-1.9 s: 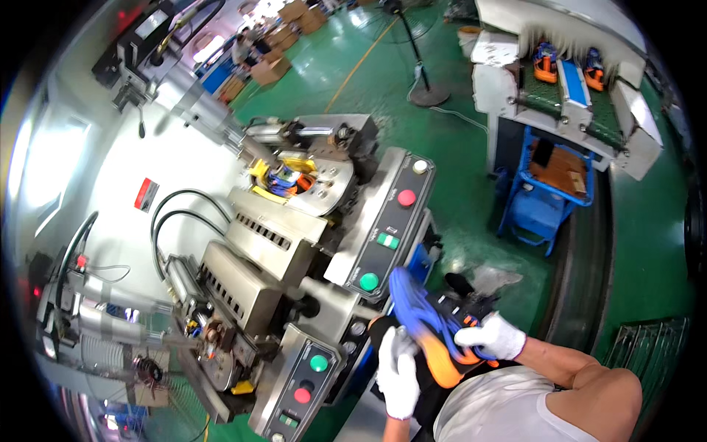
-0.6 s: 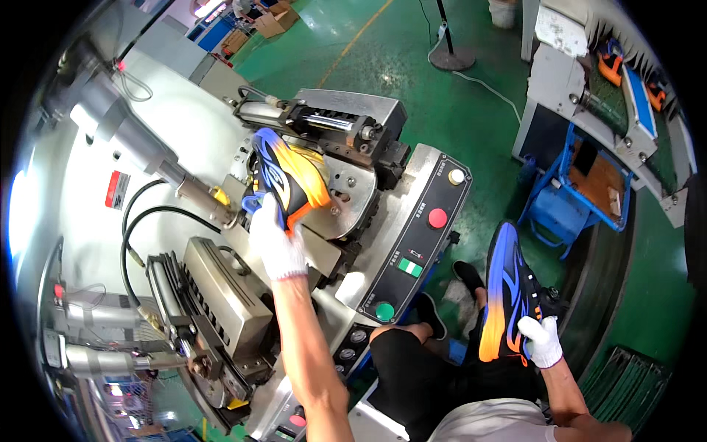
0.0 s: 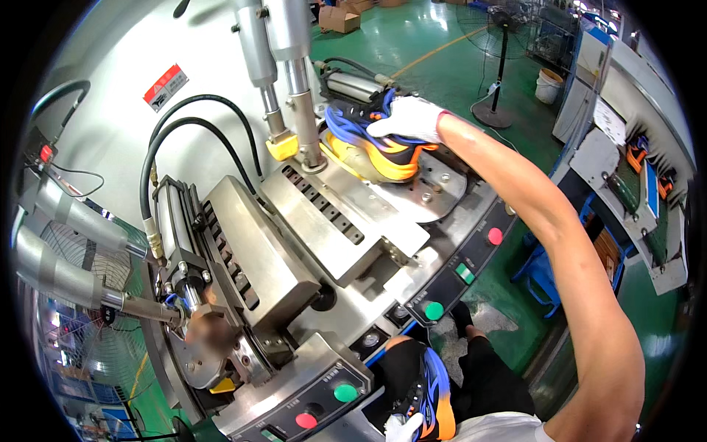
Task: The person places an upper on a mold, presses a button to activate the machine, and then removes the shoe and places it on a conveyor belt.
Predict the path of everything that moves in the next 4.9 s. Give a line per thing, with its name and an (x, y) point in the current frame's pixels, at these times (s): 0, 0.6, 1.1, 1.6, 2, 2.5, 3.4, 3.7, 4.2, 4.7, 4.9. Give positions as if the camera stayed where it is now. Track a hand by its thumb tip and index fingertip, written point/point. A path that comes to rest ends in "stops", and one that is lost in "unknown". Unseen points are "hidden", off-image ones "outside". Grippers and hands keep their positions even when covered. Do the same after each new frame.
blue and orange sneaker: (373, 135) (352, 123) stops
blue and orange sneaker: (431, 396) (426, 391) (473, 378) (681, 270) (668, 214) (668, 208) (668, 198) stops
blue and orange sneaker: hidden hidden hidden outside outside outside outside (593, 424) (632, 168) hidden hidden
left hand: (419, 416)/(416, 419) (416, 406)/(413, 406) (449, 384)/(439, 389) (610, 387)/(636, 352) (468, 377)/(465, 364) (439, 355)/(433, 345) (437, 353)/(433, 340) (445, 361)/(442, 348) (439, 371)/(434, 361) (453, 380)/(446, 370) (398, 441)/(389, 437)
right hand: (375, 135)/(388, 132) (379, 215)/(386, 164) (480, 392)/(491, 346) (658, 280)/(675, 273) (658, 217)/(661, 228) (626, 388)/(632, 391) outside (584, 432)/(590, 429) (632, 172)/(635, 178) (607, 218)/(614, 204) (521, 298)/(521, 281)

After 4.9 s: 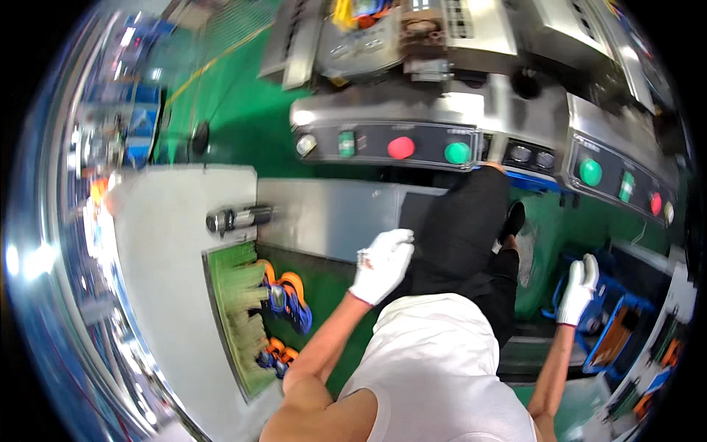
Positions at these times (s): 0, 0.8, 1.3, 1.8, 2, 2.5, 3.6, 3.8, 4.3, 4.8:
blue and orange sneaker: (293, 303) (292, 298) (392, 221) (508, 253) (505, 221) (475, 106) outside outside outside hidden
blue and orange sneaker: (370, 11) (370, 11) (370, 11) outside outside (305, 210) (321, 217) (320, 223) (470, 248) (654, 365)
left hand: (400, 251)/(398, 239) (283, 301)/(277, 303) (355, 137)/(345, 99) outside outside (293, 228)/(271, 216) (323, 233)/(307, 220) (318, 233)/(305, 221) (446, 267)/(451, 232) (583, 387)/(620, 383)
right hand: (580, 267)/(590, 258) (371, 261)/(369, 228) (405, 244)/(422, 242) (502, 291)/(509, 262) (502, 267)/(504, 242) (479, 152)/(489, 124) (326, 26)/(353, 3) (399, 169)/(407, 118) (441, 312)/(489, 269) (651, 352)/(648, 375)

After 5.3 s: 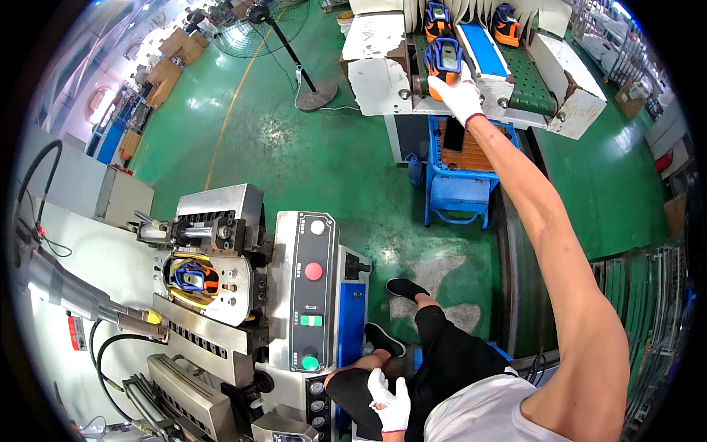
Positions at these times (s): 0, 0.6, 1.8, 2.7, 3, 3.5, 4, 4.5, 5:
blue and orange sneaker: (196, 277) (196, 277) (196, 277) (196, 277) (201, 276) (199, 310) (372, 417) (368, 418) (372, 424)
blue and orange sneaker: (443, 66) (448, 48) stops
blue and orange sneaker: hidden hidden outside (416, 330) (418, 304) (379, 291) (192, 272) (202, 269) (179, 280)
left hand: (404, 379)/(378, 370) (400, 394)/(382, 389) outside (221, 314)/(192, 307) (185, 272)/(176, 270) (174, 334)/(159, 322) (378, 434)/(373, 423) (375, 436)/(369, 423) (365, 427)/(354, 416)
right hand: (430, 80)/(463, 63) (428, 195)/(428, 181) (396, 425)/(365, 430) (443, 339)/(423, 310) (445, 324)/(434, 309) (411, 310)/(396, 276) (194, 275)/(206, 250) (202, 278)/(207, 256) (314, 381)/(282, 362)

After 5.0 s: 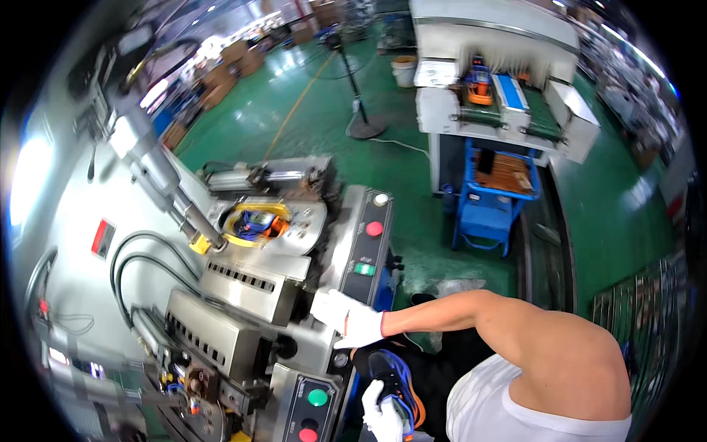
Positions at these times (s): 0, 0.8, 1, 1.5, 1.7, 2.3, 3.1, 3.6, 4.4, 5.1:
blue and orange sneaker: (395, 392) (557, 138) (543, 110) hidden hidden hidden hidden hidden hidden hidden
blue and orange sneaker: (182, 396) (182, 396) (182, 396) (182, 396) (182, 396) (182, 396) (182, 396) (199, 390) outside outside
blue and orange sneaker: outside outside outside outside outside outside (409, 374) (402, 352) (212, 377) (215, 363)
left hand: (388, 395)/(378, 383) (546, 273)/(554, 248) (489, 309)/(486, 295) (391, 440)/(387, 438) outside outside (229, 402)/(203, 401) (188, 386)/(173, 394) outside outside
right hand: (342, 343)/(318, 315) (554, 145)/(560, 136) (536, 113)/(545, 115) (527, 162)/(531, 147) (487, 246)/(482, 232) (412, 382)/(387, 378) (438, 375)/(401, 362) (432, 358)/(399, 339) (203, 384)/(202, 377) (207, 371)/(208, 362)

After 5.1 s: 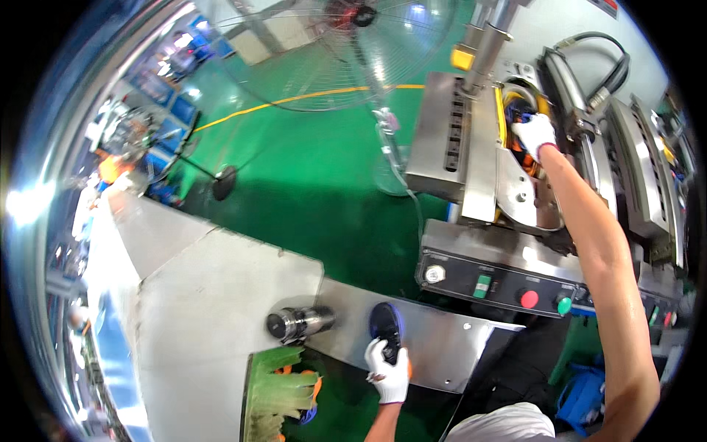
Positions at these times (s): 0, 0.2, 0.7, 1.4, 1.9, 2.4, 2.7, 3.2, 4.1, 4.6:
blue and orange sneaker: (388, 337) (387, 339) (418, 356) hidden hidden hidden hidden hidden hidden hidden
blue and orange sneaker: (683, 193) (683, 193) (683, 193) (683, 193) (683, 193) (683, 193) (683, 193) (683, 193) (683, 193) (646, 184)
blue and orange sneaker: hidden hidden hidden hidden hidden hidden outside outside (604, 368) (599, 382)
left hand: (404, 352)/(384, 343) (408, 347)/(385, 337) (423, 347)/(417, 342) unknown
right hand: (515, 120)/(521, 120) (514, 123)/(528, 112) (523, 335)/(538, 290) (612, 423)/(628, 418) unknown

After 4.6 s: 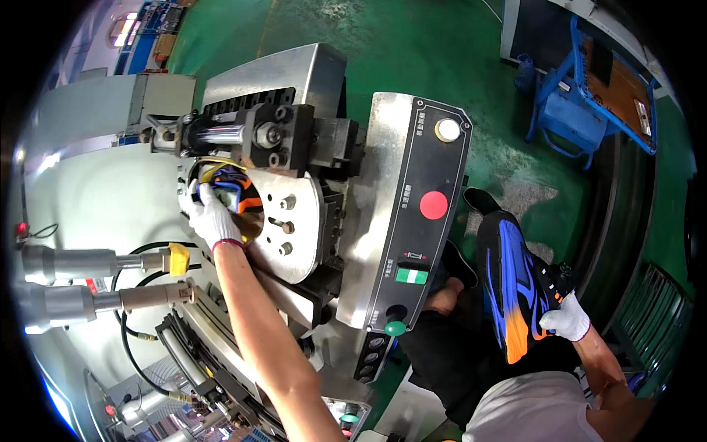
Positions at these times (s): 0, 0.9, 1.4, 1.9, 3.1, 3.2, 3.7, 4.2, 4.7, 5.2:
blue and orange sneaker: (232, 193) (407, 420) (408, 407) (431, 425) hidden hidden hidden hidden hidden hidden
blue and orange sneaker: (247, 408) (247, 408) (247, 408) (247, 408) (247, 408) (247, 408) (247, 408) (247, 408) (247, 408) (254, 366)
blue and orange sneaker: (521, 287) (196, 220) (226, 204) (187, 231) stops
blue and orange sneaker: outside outside outside outside outside outside outside (455, 437) (415, 420) (454, 395)
left hand: (204, 185)/(198, 183) (444, 399)/(442, 391) (444, 394)/(438, 384) (430, 385)/(424, 373) (506, 364)/(503, 350) (448, 388)/(442, 381) outside outside outside (255, 362)/(237, 362)
right hand: (540, 323)/(526, 272) (202, 211)/(228, 178) (234, 212)/(232, 177) (378, 338)/(342, 321) unknown

